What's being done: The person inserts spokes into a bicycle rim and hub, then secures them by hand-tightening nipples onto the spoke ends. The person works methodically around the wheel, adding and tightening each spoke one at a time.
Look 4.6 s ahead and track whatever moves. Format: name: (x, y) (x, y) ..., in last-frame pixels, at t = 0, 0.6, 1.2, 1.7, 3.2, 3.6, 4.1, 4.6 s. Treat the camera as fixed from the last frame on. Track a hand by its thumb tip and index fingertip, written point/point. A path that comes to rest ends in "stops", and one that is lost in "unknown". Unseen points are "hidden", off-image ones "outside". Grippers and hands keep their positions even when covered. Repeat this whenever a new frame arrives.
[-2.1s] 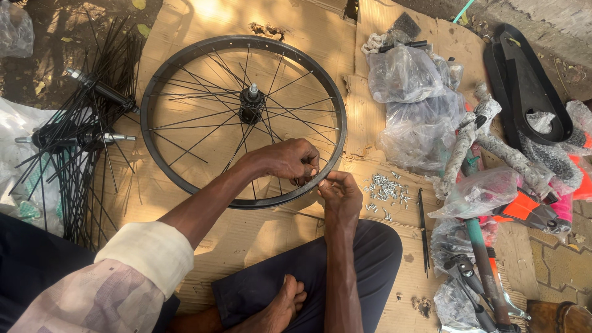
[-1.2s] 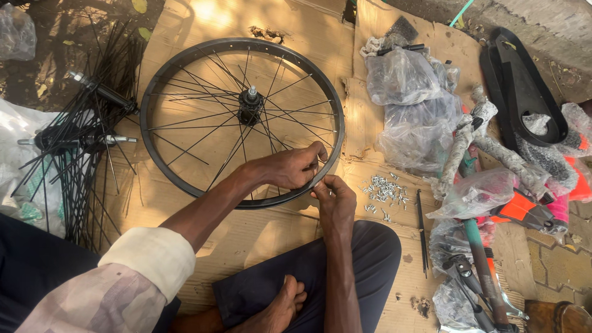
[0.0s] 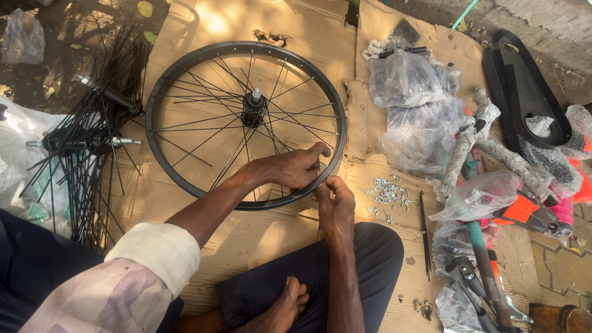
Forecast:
left hand: (323, 175)/(323, 156) (323, 171)/(325, 157) (277, 209)/(282, 191) (330, 160)/(330, 160) (322, 168)/(324, 159) (321, 169)/(324, 159) (329, 166)/(328, 157) (318, 165)/(326, 159)
right hand: (316, 184)/(317, 184) (316, 184)/(316, 181) (326, 187)/(327, 177) (340, 179)/(338, 173) (322, 178)/(322, 176) stops

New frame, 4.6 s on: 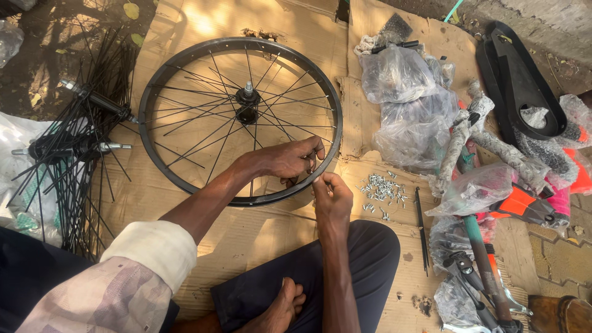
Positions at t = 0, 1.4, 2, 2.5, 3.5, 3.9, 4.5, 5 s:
left hand: (311, 164)/(319, 158) (315, 164)/(321, 146) (234, 112)/(236, 77) (243, 81)/(250, 75) (231, 120)/(244, 124) (243, 122)/(250, 118) (283, 140)/(266, 146) (317, 176)/(315, 171)
right hand: (314, 178)/(315, 177) (310, 179)/(314, 176) (308, 174)/(319, 168) (328, 161)/(341, 149) (333, 152)/(334, 142) stops

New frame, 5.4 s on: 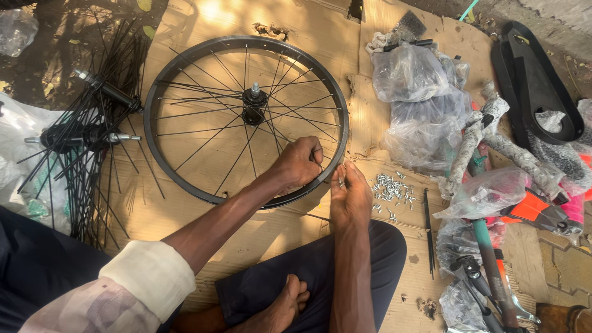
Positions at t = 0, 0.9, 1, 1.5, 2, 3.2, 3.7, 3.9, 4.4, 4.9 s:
right hand: (349, 165)/(346, 157) (332, 180)/(332, 175) (328, 180)/(330, 175) (321, 178)/(327, 180) (321, 176)/(319, 175) (321, 173)/(319, 173) (320, 175)/(321, 174) (319, 176)/(321, 171) (319, 174)/(320, 171) (323, 173)/(322, 174)

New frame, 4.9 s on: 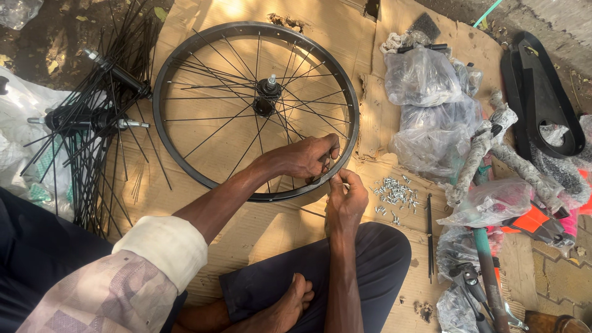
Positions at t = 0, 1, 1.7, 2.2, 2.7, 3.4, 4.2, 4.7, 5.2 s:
left hand: (330, 174)/(332, 157) (348, 179)/(339, 154) (339, 170)/(338, 146) (333, 171)/(338, 146) (335, 167)/(333, 152) (338, 163)/(341, 153) (322, 188)/(312, 175) (333, 163)/(330, 161) (329, 168)/(324, 167)
right hand: (334, 173)/(331, 174) (330, 176)/(331, 172) (329, 175)/(333, 173) (332, 175)/(333, 172) (346, 186)/(352, 175) (354, 180)/(351, 173) (339, 166)/(331, 174) (341, 176)/(341, 169) (330, 177)/(335, 177)

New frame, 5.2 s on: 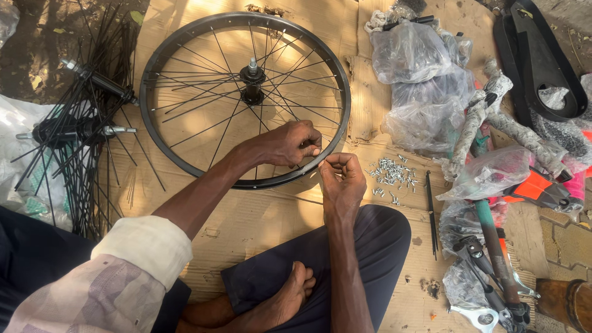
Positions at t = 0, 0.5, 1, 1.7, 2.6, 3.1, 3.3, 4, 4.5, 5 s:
left hand: (319, 155)/(315, 154) (321, 155)/(316, 154) (320, 152)/(316, 153) (319, 152)/(316, 153) (321, 155)/(315, 154) (317, 150)/(311, 155) (317, 149)/(310, 156) (313, 154)/(307, 159) (326, 146)/(327, 138) (322, 149)/(327, 141)

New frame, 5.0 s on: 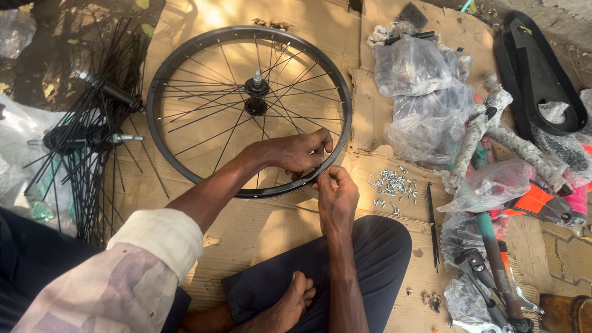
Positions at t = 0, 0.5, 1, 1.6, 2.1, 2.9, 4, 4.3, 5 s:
left hand: (325, 159)/(329, 151) (320, 156)/(326, 144) (293, 127)/(301, 105) (244, 93)/(243, 75) (237, 115)/(239, 91) (271, 99)/(270, 104) (267, 104)/(268, 104) (280, 111)/(291, 108) (317, 151)/(313, 145)
right hand: (319, 172)/(318, 170) (319, 170)/(320, 167) (320, 171)/(319, 171) (325, 163)/(342, 148) (342, 147)/(343, 129) (337, 148)/(333, 150) (334, 150)/(329, 151) (335, 150)/(331, 151) (335, 151)/(338, 145)

